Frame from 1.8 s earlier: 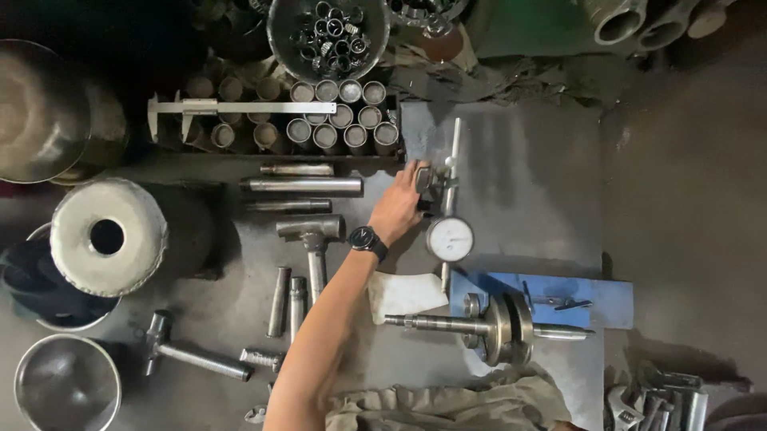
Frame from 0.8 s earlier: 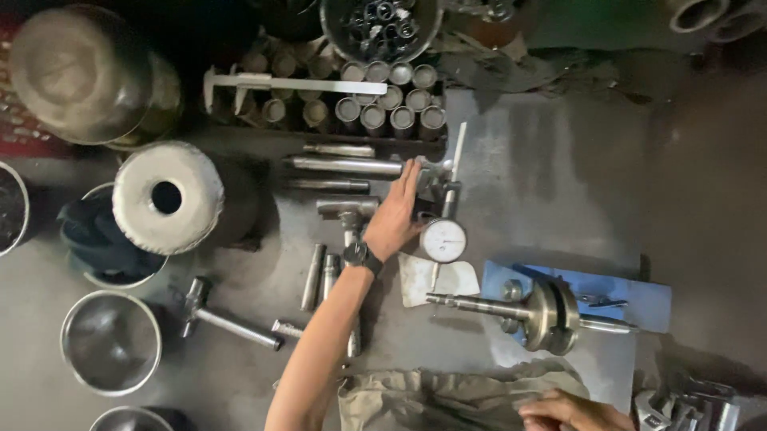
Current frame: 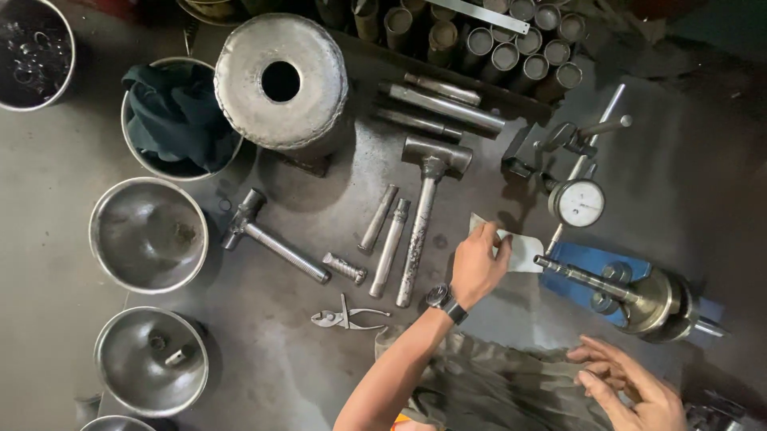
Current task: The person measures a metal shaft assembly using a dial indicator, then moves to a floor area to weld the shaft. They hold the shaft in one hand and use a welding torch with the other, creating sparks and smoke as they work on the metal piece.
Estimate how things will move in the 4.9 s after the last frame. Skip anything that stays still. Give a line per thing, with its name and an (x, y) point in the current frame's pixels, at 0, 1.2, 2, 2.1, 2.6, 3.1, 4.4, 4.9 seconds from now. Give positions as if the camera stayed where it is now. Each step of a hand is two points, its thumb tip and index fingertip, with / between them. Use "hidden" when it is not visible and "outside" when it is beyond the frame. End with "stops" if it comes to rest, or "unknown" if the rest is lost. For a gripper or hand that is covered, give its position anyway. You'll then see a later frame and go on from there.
steel crankshaft with connecting rod: (653, 304) (653, 304) (653, 304) (653, 304) (653, 304) (653, 304) (653, 304) (634, 311)
dial indicator on magnetic stand: (573, 177) (543, 202) (539, 205) (539, 205) (539, 204) (517, 182) (532, 191) (513, 172)
white paper scrap: (508, 248) (539, 268) (539, 268) (539, 268) (539, 268) (514, 244) (507, 235) (507, 235)
left hand: (508, 239)/(497, 235) (559, 187)/(561, 197) (560, 191)/(560, 201) (560, 192)/(562, 201) (561, 188)/(570, 201) (485, 269)/(510, 230) (510, 178)/(536, 134) (513, 154)/(540, 113)
right hand: (587, 377)/(590, 339) (528, 399)/(533, 373) (526, 398)/(529, 373) (526, 398)/(529, 373) (530, 396)/(531, 371) (554, 394)/(551, 360) (718, 384)/(715, 374) (697, 339)/(668, 322)

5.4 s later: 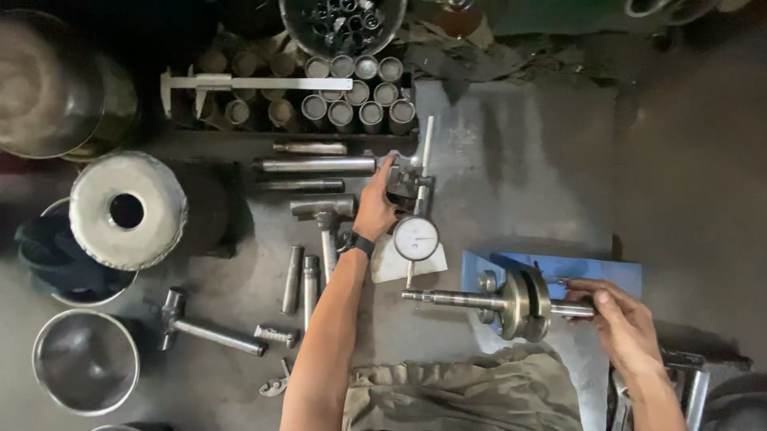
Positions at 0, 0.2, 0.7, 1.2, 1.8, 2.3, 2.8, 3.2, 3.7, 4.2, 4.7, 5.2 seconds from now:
steel crankshaft with connecting rod: (520, 304) (518, 300) (520, 297) (515, 294) (511, 296) (512, 299) (515, 301) (512, 301) (504, 290) stops
dial indicator on magnetic stand: (416, 212) (419, 213) (419, 214) (416, 215) (413, 216) (413, 213) (414, 214) (413, 214) (412, 197) stops
left hand: (405, 203)/(391, 155) (402, 202)/(391, 156) (407, 200)/(393, 157) (401, 205)/(388, 159) (399, 203)/(386, 160) (399, 202)/(388, 158) (400, 201)/(391, 159) (399, 203)/(389, 159) (437, 300)/(424, 268) (486, 320)/(467, 274) (407, 291)/(410, 282) (443, 307)/(438, 284)
right hand: (596, 290)/(574, 286) (603, 287)/(576, 283) (598, 290)/(584, 311) (584, 299)/(581, 310) (582, 310)/(574, 287) (581, 314)/(575, 309) (585, 312)/(577, 315) (584, 316)/(574, 301) (574, 304)/(566, 301) (571, 303)/(564, 309) (581, 300)/(566, 300) (569, 313)/(565, 305)

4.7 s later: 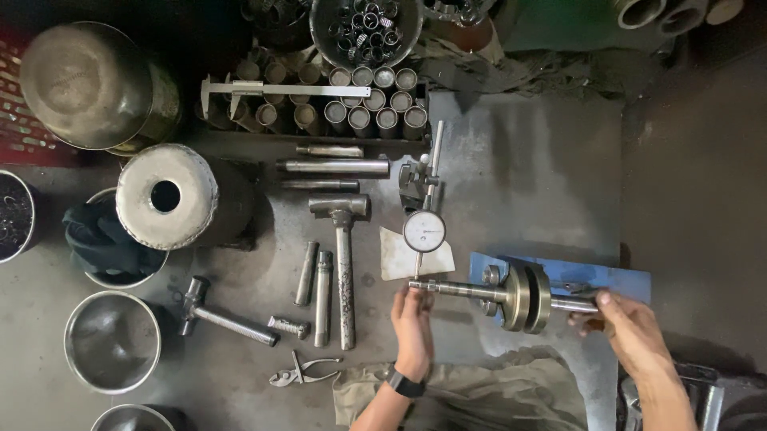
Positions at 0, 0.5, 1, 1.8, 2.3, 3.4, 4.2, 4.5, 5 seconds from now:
steel crankshaft with connecting rod: (523, 298) (523, 298) (522, 302) (515, 303) (636, 397) (677, 388) (492, 338) (464, 337) (466, 333)
left hand: (419, 291)/(422, 282) (458, 308)/(452, 284) (495, 328)/(481, 285) (462, 272)/(475, 269) (674, 335)/(674, 344) (509, 352)/(526, 315) (415, 316)/(427, 292) (396, 318)/(403, 295) (398, 318)/(409, 293)
right hand: (596, 300)/(580, 300) (583, 314)/(579, 305) (585, 317)/(578, 315) (604, 339)/(587, 326) outside/(652, 354) (642, 380)/(695, 398) (579, 402)/(589, 356) (539, 391)/(550, 352) (541, 386)/(553, 353)

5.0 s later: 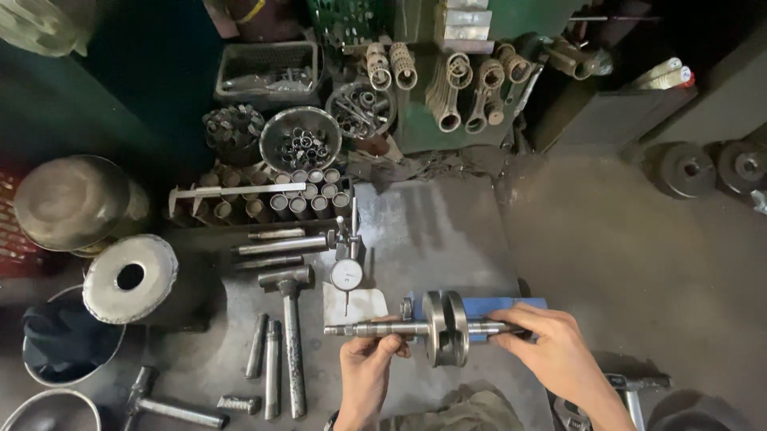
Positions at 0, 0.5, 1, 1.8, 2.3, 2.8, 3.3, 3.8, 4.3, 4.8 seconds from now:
steel crankshaft with connecting rod: (442, 328) (445, 324) (438, 328) (441, 328) (446, 330) (439, 333) (440, 335) (442, 335) (452, 336) (461, 338)
dial indicator on magnetic stand: (348, 256) (348, 256) (348, 256) (348, 256) (348, 256) (348, 256) (348, 256) (348, 256) (348, 256) (354, 274)
left hand: (395, 338)/(398, 321) (401, 331)/(406, 319) (400, 336)/(404, 331) (418, 345)/(403, 320) (424, 345)/(412, 322) (421, 350)/(407, 326) (419, 349)/(406, 327) (420, 349)/(411, 329) (367, 336)/(358, 315) (358, 282)/(344, 247)
right hand: (497, 339)/(496, 316) (493, 335)/(491, 314) (483, 338)/(480, 319) (501, 317)/(495, 329) (498, 320)/(498, 334) (493, 334)/(486, 320) (495, 333)/(492, 330) (497, 322)/(496, 340) (508, 328)/(499, 312) (528, 312)/(513, 313)

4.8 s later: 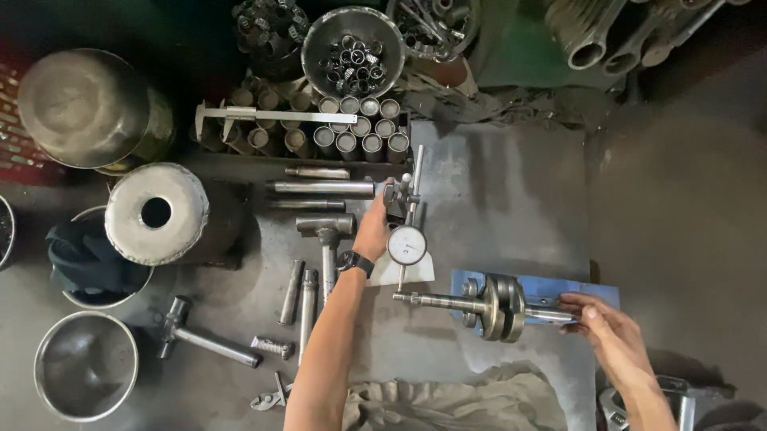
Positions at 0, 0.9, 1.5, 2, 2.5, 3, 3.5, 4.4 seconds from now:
dial indicator on magnetic stand: (406, 223) (407, 223) (410, 221) (411, 222) (428, 215) stops
left hand: (399, 221)/(392, 181) (388, 221)/(387, 177) (392, 220)/(388, 176) (387, 221)/(388, 177) (389, 233)/(377, 187) (468, 328)/(451, 289) (485, 333)/(462, 289) (484, 331)/(462, 287)
right hand: (588, 304)/(567, 298) (589, 294)/(568, 292) (573, 300)/(560, 316) (564, 318)/(559, 304) (572, 300)/(557, 323) (557, 313)/(550, 321) (562, 312)/(551, 324) (556, 319)/(550, 313)

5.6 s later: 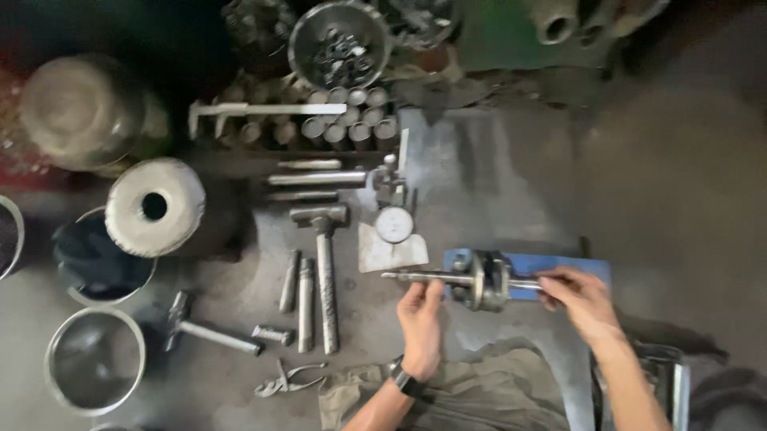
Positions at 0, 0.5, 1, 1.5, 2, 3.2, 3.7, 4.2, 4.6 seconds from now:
steel crankshaft with connecting rod: (487, 281) (498, 313) (608, 285) outside (708, 315) (561, 261) (556, 259) (561, 284) (562, 286)
left hand: (436, 287)/(439, 290) (456, 252)/(481, 259) (696, 260)/(679, 233) (731, 258)/(726, 203) (700, 269)/(688, 235) (508, 264)/(511, 251) (507, 265)/(508, 252) (554, 301)/(531, 270) (557, 303)/(536, 275)
right hand: (548, 282)/(540, 281) (545, 335)/(518, 311) (591, 315)/(630, 281) outside (683, 320)/(727, 308) (607, 278)/(602, 256) (599, 273)/(594, 250) (624, 278)/(612, 298) (623, 290)/(613, 290)

